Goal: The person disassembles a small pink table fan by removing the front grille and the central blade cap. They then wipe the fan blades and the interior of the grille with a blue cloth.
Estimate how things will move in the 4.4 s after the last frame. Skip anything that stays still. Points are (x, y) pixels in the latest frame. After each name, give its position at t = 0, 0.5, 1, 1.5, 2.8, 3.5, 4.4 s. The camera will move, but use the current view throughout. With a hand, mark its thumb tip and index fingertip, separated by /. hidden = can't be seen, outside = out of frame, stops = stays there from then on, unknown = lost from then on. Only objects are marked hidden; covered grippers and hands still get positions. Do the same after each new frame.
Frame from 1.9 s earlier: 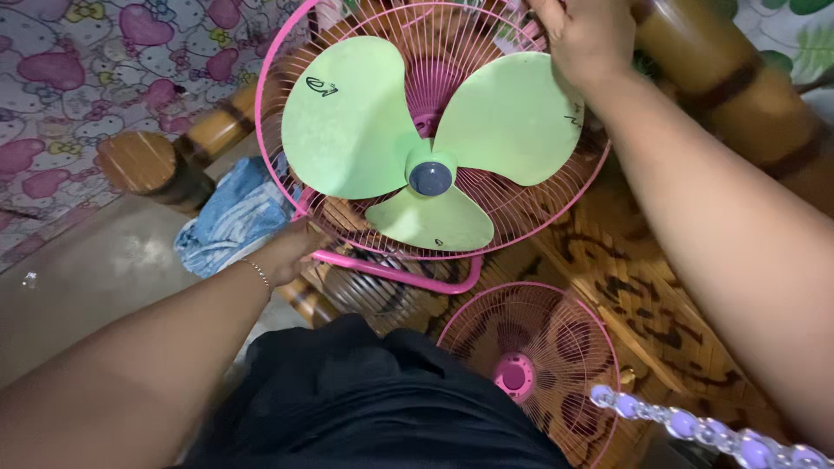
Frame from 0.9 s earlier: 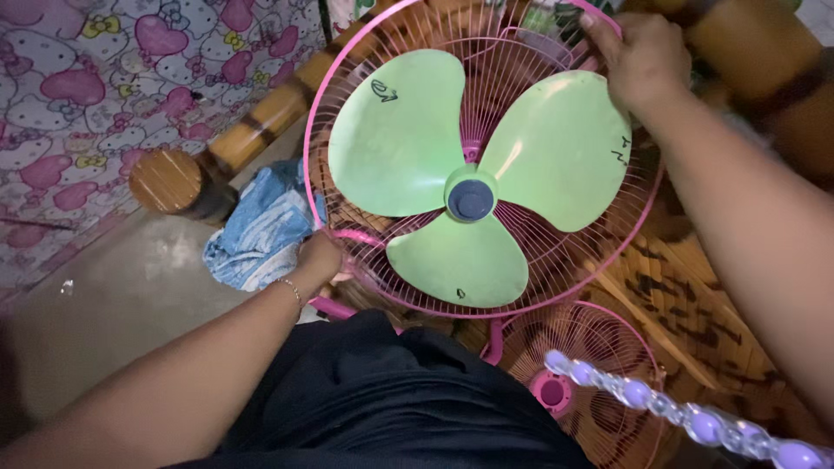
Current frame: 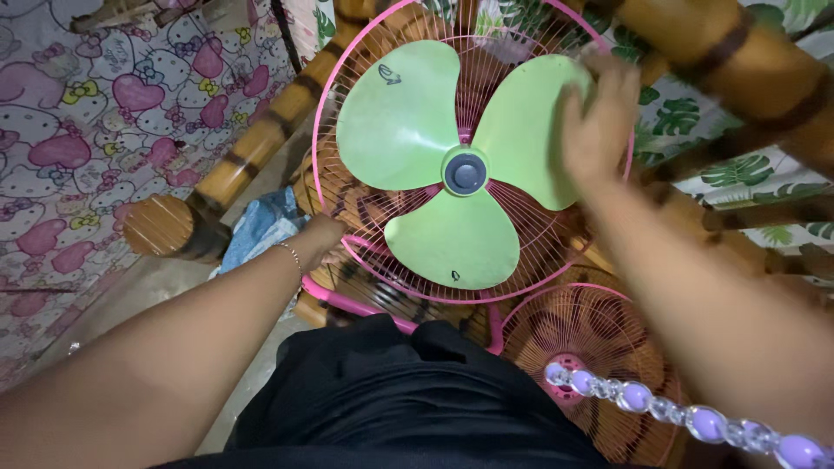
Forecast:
green three-blade fan propeller: (464, 169) (453, 160) (447, 166) (454, 172) (471, 166) stops
dark blue round blade cap: (465, 173) (448, 163) (438, 166) (454, 176) (472, 170) (470, 166) (476, 170)
left hand: (346, 227)/(345, 232) (398, 188)/(393, 151) (387, 227)/(393, 185) (424, 157)/(470, 128) (369, 150)/(369, 141) (371, 155)/(372, 148) (389, 113)/(394, 97)
right hand: (567, 95)/(582, 73) (441, 181)/(462, 152) (445, 185)/(449, 152) (473, 168)/(442, 175) (464, 171)/(499, 169) (462, 174)/(491, 163) (480, 163)/(466, 181)

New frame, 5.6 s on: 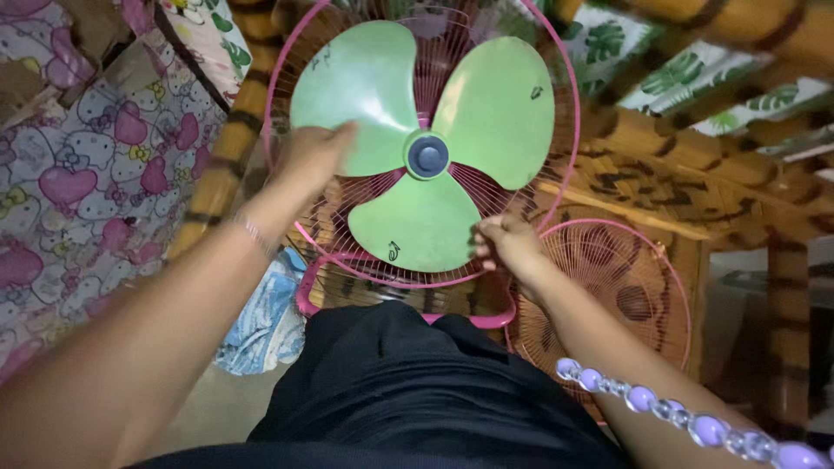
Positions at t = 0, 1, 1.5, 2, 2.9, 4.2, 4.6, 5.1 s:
green three-blade fan propeller: (426, 154) (423, 161) (421, 158) (411, 165) (372, 152) (434, 164) (453, 158) (435, 167)
left hand: (352, 132)/(350, 156) (449, 142)/(484, 169) (441, 153)/(446, 149) (407, 214)/(416, 218) (347, 167)/(355, 170) (387, 183)/(394, 182) (405, 177)/(406, 172) (389, 157)/(398, 156)
right hand: (476, 224)/(475, 225) (477, 220)/(467, 196) (468, 226)/(459, 199) (463, 218)/(464, 204) (440, 202)/(433, 173) (487, 236)/(495, 228) (502, 230)/(513, 211) (452, 246)/(464, 245)

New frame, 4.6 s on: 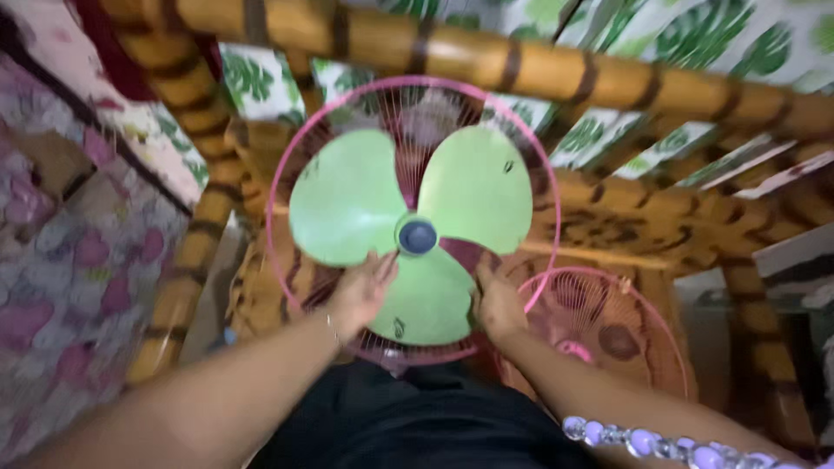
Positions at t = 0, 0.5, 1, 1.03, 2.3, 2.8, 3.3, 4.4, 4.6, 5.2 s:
pink table fan: (416, 224) (416, 224) (416, 224) (416, 224) (421, 225) (415, 225) (401, 225) (414, 236) (413, 237) (390, 230)
green three-blade fan propeller: (417, 234) (403, 246) (409, 244) (409, 244) (421, 237) (411, 238) (410, 239) (420, 241) stops
dark blue round blade cap: (417, 236) (417, 236) (410, 245) (410, 246) (437, 238) (435, 234) (423, 239) (423, 245) stops
left hand: (376, 259)/(377, 253) (358, 243)/(366, 240) (354, 232)/(372, 230) (356, 231)/(372, 229) (322, 248)/(302, 228) (312, 236)/(300, 211) (303, 217)/(299, 192) (422, 227)/(430, 235) (432, 233)/(433, 247) (327, 267)/(312, 245)
right hand: (475, 293)/(481, 273) (432, 317)/(443, 313) (398, 253)/(430, 241) (397, 252)/(429, 244) (415, 236)/(445, 258) (416, 236)/(439, 243) (419, 265)/(443, 266) (487, 256)/(478, 238) (472, 287)/(466, 281) (466, 310)/(459, 301)

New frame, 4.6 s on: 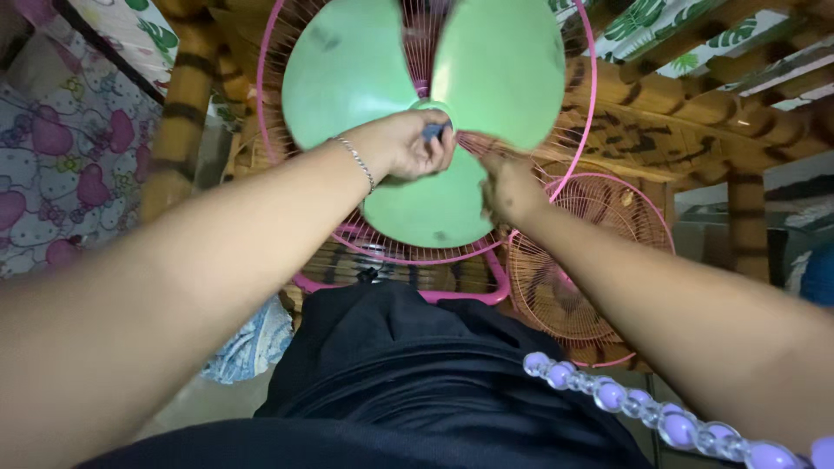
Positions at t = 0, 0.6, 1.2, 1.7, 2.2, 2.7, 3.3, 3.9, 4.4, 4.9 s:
pink table fan: (427, 115) (407, 98) (407, 98) (407, 98) (407, 98) (405, 100) (395, 112) (382, 143) (405, 150) (417, 153)
green three-blade fan propeller: (430, 125) (428, 130) (407, 112) (411, 107) (414, 103) (419, 118) (419, 131) (413, 171) (437, 181) (441, 168)
dark blue round blade cap: (434, 130) (429, 133) (411, 114) (415, 108) (423, 106) (430, 122) (434, 133) (451, 175) (465, 186) (458, 176)
left hand: (446, 114)/(447, 131) (327, 144)/(309, 114) (363, 149)/(334, 99) (341, 74)/(281, 41) (340, 69)/(321, 57) (355, 65)/(326, 55) (361, 65)/(335, 47) (376, 159)/(359, 122) (402, 206)/(393, 198) (400, 217)/(389, 214)
right hand: (486, 179)/(478, 173) (475, 205)/(467, 195) (412, 134)/(423, 95) (407, 129)/(436, 107) (401, 116)/(440, 110) (432, 146)/(441, 144) (420, 125)/(423, 152) (448, 164)/(452, 191) (470, 174)/(468, 187) (469, 164)/(461, 188)

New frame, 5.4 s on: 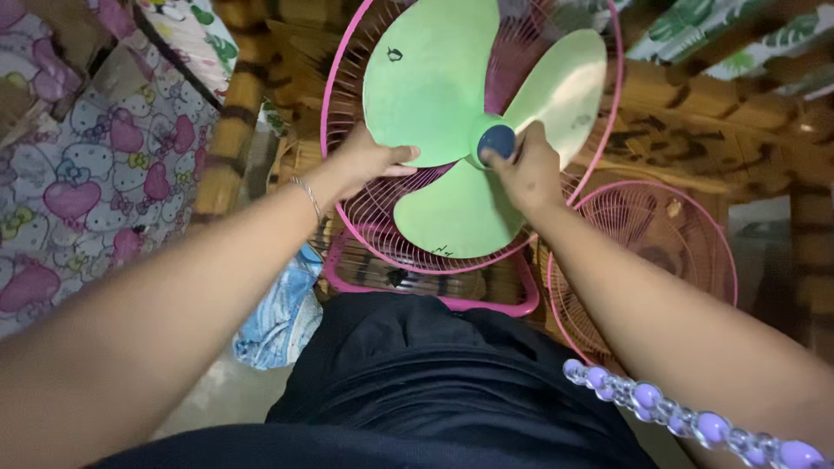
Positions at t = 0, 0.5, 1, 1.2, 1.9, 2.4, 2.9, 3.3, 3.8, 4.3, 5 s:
green three-blade fan propeller: (491, 141) (467, 130) (471, 124) (465, 122) (467, 126) (465, 129) (463, 133) (468, 130) stops
dark blue round blade cap: (496, 145) (467, 136) (470, 130) (464, 126) (467, 129) (455, 160) (380, 206) (332, 194) hidden hidden (459, 105)
left hand: (415, 154)/(414, 122) (387, 130)/(383, 113) (393, 139)/(389, 131) (390, 141)/(388, 135) (392, 187)/(395, 182) (443, 144)/(453, 153) (379, 188)/(386, 183) (334, 167)/(337, 167) (419, 160)/(409, 168) (473, 149)/(460, 114) (470, 135)/(452, 120)
right hand: (488, 152)/(519, 147) (489, 139)/(482, 120) (475, 149)/(491, 106) (467, 184)/(469, 154) (503, 154)/(503, 148) (454, 178)/(467, 156) (530, 169)/(546, 147) (474, 222)/(470, 232) (468, 163)/(493, 153) (476, 144)/(501, 123) (468, 138)/(489, 144)

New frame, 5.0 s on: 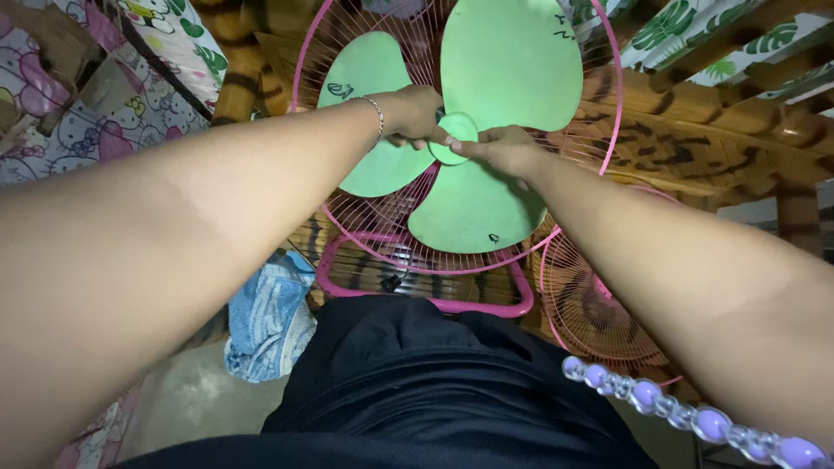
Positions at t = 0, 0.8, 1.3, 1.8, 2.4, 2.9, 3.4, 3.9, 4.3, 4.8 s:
pink table fan: (453, 125) (452, 137) (454, 173) (447, 154) (444, 139) stops
green three-blade fan propeller: (453, 138) (450, 160) (443, 222) (436, 181) (438, 149) stops
dark blue round blade cap: (439, 117) (439, 137) (408, 160) (374, 186) (350, 210) (456, 192) (426, 183) (374, 179) (401, 189) (399, 232)
left hand: (451, 146)/(433, 132) (446, 166)/(435, 149) (420, 228)/(453, 190) (363, 154)/(393, 155) (360, 172)/(364, 183) (448, 167)/(458, 168) (401, 170)/(401, 172) (297, 195)/(308, 201) (353, 269)/(346, 258) (304, 287)/(291, 290)
right hand: (450, 149)/(472, 154) (447, 171)/(466, 173) (448, 249)/(449, 233) (450, 249)/(447, 245) (484, 229)/(493, 216) (452, 190)/(459, 167) (424, 183)/(431, 163) (370, 177)/(371, 168) (390, 181)/(386, 181) (396, 223)/(386, 216)

